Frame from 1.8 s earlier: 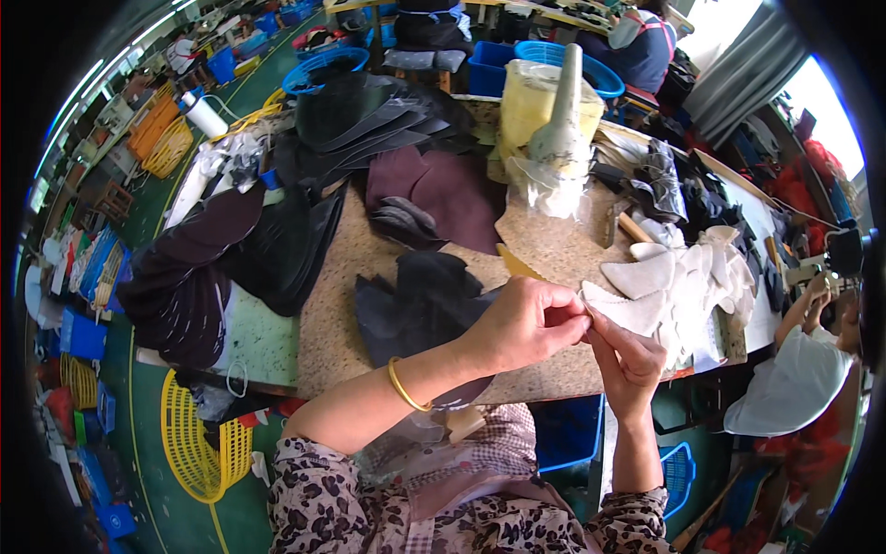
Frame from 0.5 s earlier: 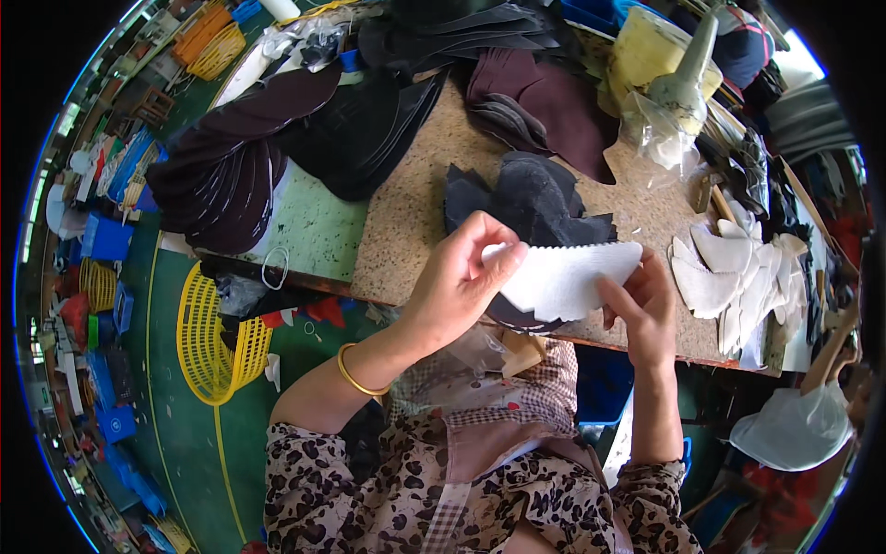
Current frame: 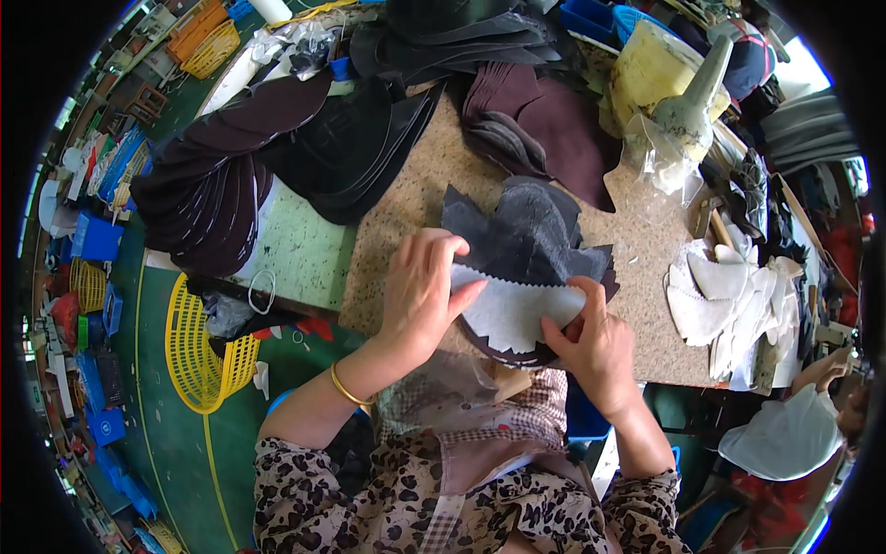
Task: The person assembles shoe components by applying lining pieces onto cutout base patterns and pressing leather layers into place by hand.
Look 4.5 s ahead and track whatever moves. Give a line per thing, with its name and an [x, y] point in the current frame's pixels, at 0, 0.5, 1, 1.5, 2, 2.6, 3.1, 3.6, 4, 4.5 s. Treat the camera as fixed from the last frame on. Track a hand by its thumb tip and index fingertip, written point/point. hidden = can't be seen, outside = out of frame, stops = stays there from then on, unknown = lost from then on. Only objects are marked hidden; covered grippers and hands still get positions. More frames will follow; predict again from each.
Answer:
white serrated lining piece: [512, 310] [528, 319] stops
maroon fabric piece: [561, 127] [528, 110] [552, 189] [550, 212] [557, 223] [549, 257] [596, 286] [685, 312] [680, 349] [616, 337]
clear plastic backing film: hidden hidden hidden hidden hidden [572, 280] [538, 277] [614, 430] [594, 438] [594, 438]
left hand: [479, 281]/[463, 258] [470, 281]/[475, 262] [544, 249]/[548, 242] [551, 265]/[554, 270] [563, 288]/[567, 291] [566, 312]/[555, 321] [492, 253]/[505, 284] [630, 456]/[644, 435] [620, 282]/[619, 269] [579, 252]/[646, 287]
right hand: [560, 314]/[582, 274] [524, 133]/[537, 132] [586, 218]/[584, 198] [570, 274]/[569, 253] [592, 267]/[581, 255] [599, 290]/[593, 271] [637, 267]/[627, 261] [710, 271]/[703, 276] [710, 314]/[705, 303] [714, 359]/[689, 347]

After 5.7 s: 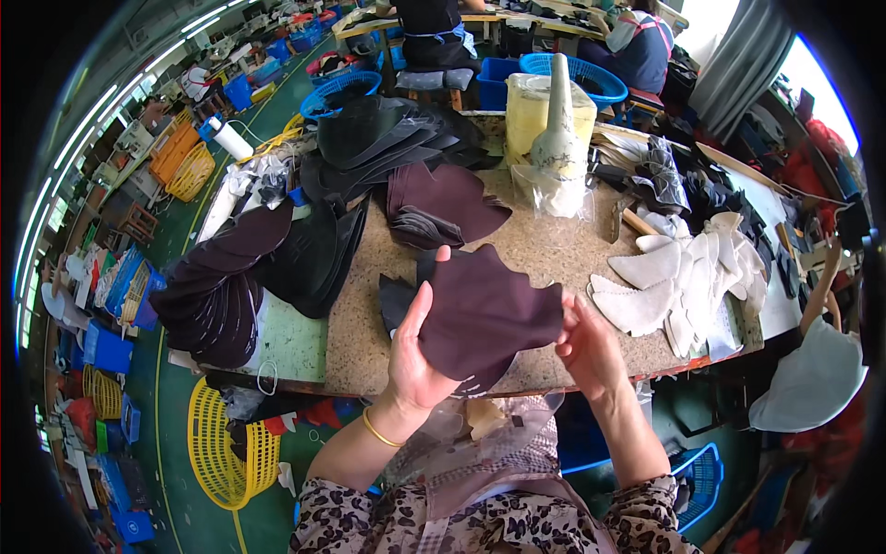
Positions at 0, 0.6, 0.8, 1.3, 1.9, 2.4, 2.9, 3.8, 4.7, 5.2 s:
maroon fabric piece: [485, 313] [470, 427] [456, 401] [452, 337] [453, 337] [437, 330] [437, 330] [437, 330] [437, 330] hidden
black leather shoe cutout: [310, 253] [310, 253] [310, 253] [310, 253] [310, 253] [310, 253] [310, 253] [323, 250] [450, 306] [450, 306]
left hand: [426, 283]/[453, 248] [397, 426]/[403, 403] [404, 381]/[399, 366] [399, 302]/[399, 311] [404, 302]/[391, 313] [455, 389]/[458, 335] [348, 294]/[326, 243] [330, 280]/[336, 267] [429, 367]/[438, 351] [580, 330]/[599, 297]
right hand: [571, 302]/[559, 309] [586, 394]/[572, 384] [553, 373]/[549, 367] [527, 306]/[527, 311] [523, 307]/[527, 314] [522, 319]/[523, 310] [476, 371]/[462, 301] [380, 261]/[374, 257] [604, 289]/[611, 278] [630, 303]/[629, 298]

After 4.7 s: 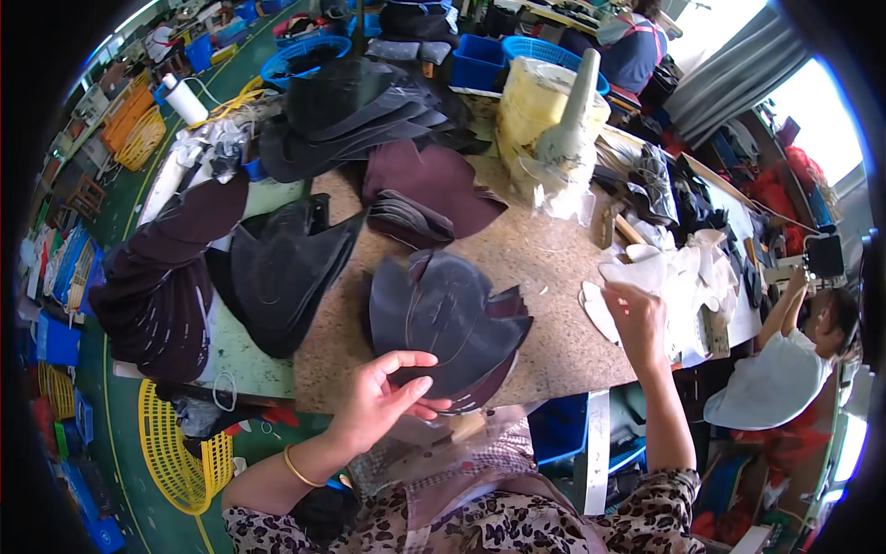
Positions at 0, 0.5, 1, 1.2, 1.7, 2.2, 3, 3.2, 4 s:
white serrated lining piece: [599, 310] [612, 309] [588, 295] [564, 283] [598, 296] [565, 388] [415, 363] [425, 363] [425, 363]
left hand: [423, 380]/[430, 360] [573, 337]/[596, 305] [629, 329]/[627, 327] [607, 321]/[605, 323] [589, 322]/[588, 324] [587, 384]/[565, 349] [410, 341]/[399, 311] [416, 351]/[428, 338] [413, 206]/[414, 196]
right hand: [598, 295]/[604, 284] [617, 308]/[615, 303] [643, 328]/[650, 314] [609, 329]/[612, 310] [629, 309]/[614, 302] [615, 363]/[622, 326] [481, 337]/[489, 309] [486, 242]/[484, 236] [438, 210]/[439, 200]

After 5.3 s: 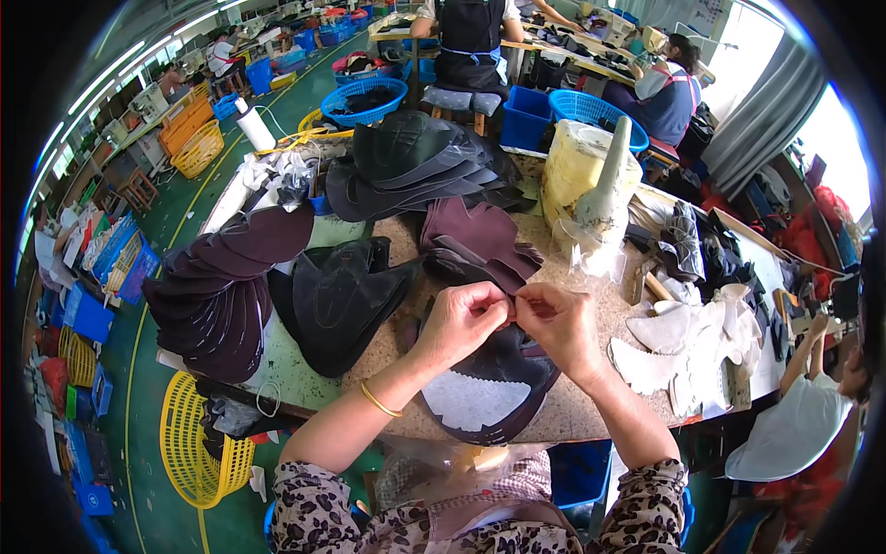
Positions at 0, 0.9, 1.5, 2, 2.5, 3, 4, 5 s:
maroon fabric piece: [498, 288] [513, 318] [534, 341] [596, 343] [650, 349] [558, 395] [533, 374] [480, 385]
clear plastic backing film: hidden hidden [558, 345] [525, 350] [557, 443] [525, 463] stops
left hand: [504, 303]/[508, 312] [550, 337]/[549, 345] [570, 372]/[564, 380] [484, 326]/[495, 354] [604, 486]/[609, 490] [519, 338]/[573, 348] [482, 338]/[510, 302] [427, 333]/[426, 336]
right hand: [520, 301]/[520, 294] [573, 327]/[568, 304] [581, 339]/[583, 322] [639, 320]/[623, 329] [653, 321]/[647, 340] [591, 441]/[624, 397] [618, 368]/[600, 360] [551, 381]/[550, 381]

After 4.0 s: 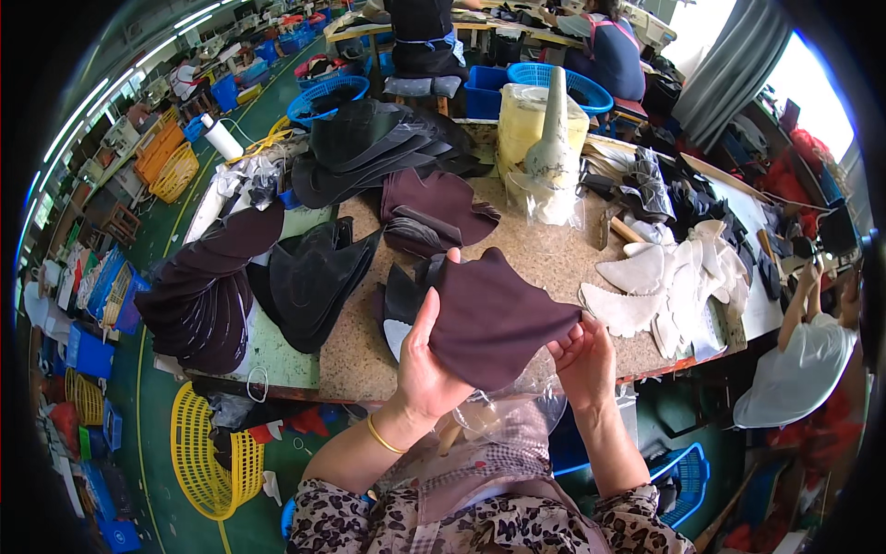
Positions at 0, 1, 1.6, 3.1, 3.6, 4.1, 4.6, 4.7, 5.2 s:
maroon fabric piece: [496, 320] [438, 335] [439, 328] [411, 321] stops
left hand: [435, 287]/[461, 252] [395, 299]/[395, 303] [399, 297]/[391, 300] [431, 370]/[455, 320] [345, 322]/[328, 268] [416, 329]/[409, 294] [385, 323]/[379, 285] [331, 327]/[318, 277] [304, 316]/[304, 294]
right hand: [588, 310]/[568, 303] [523, 332]/[524, 332] [521, 327]/[524, 323] [488, 399]/[468, 370] [466, 370]/[458, 316] [459, 334]/[450, 308] [465, 321]/[452, 304] [445, 322]/[429, 307] [341, 339]/[324, 326]

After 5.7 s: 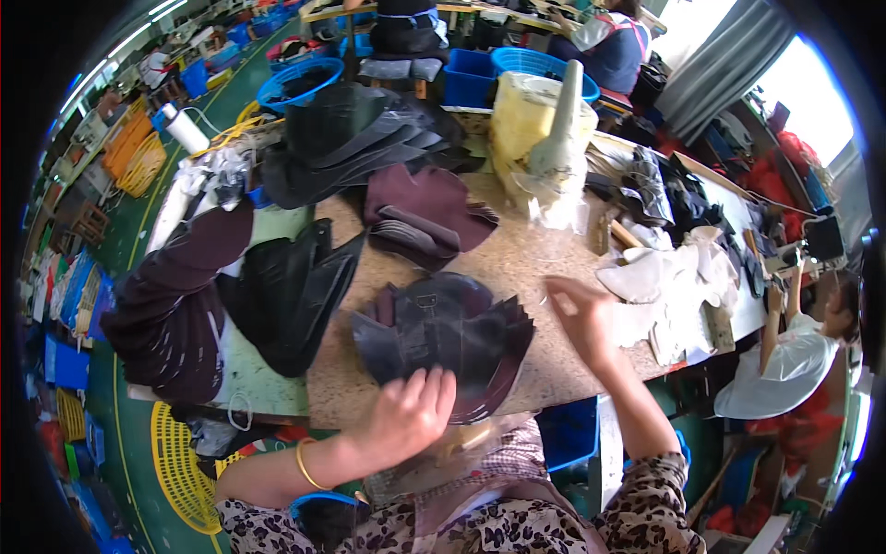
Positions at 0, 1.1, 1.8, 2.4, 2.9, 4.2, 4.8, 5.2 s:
white serrated lining piece: [630, 323] [568, 284] [528, 290] [574, 287] [659, 372] [458, 390] stops
maroon fabric piece: [436, 206] [436, 206] [436, 206] [436, 206] [436, 206] [430, 208] [418, 316] [413, 336]
left hand: [428, 398]/[435, 367] [619, 322]/[618, 321] [595, 327]/[593, 328] [586, 338]/[591, 335] [587, 442]/[585, 415] [428, 368]/[425, 345] [445, 348]/[449, 336] [453, 373]/[451, 367]
right hand: [546, 305]/[548, 291] [631, 316]/[629, 302] [598, 333]/[596, 314] [617, 324]/[604, 310] [683, 359]/[665, 354] [452, 220]/[460, 213] [477, 349]/[474, 325] [472, 365]/[463, 350]

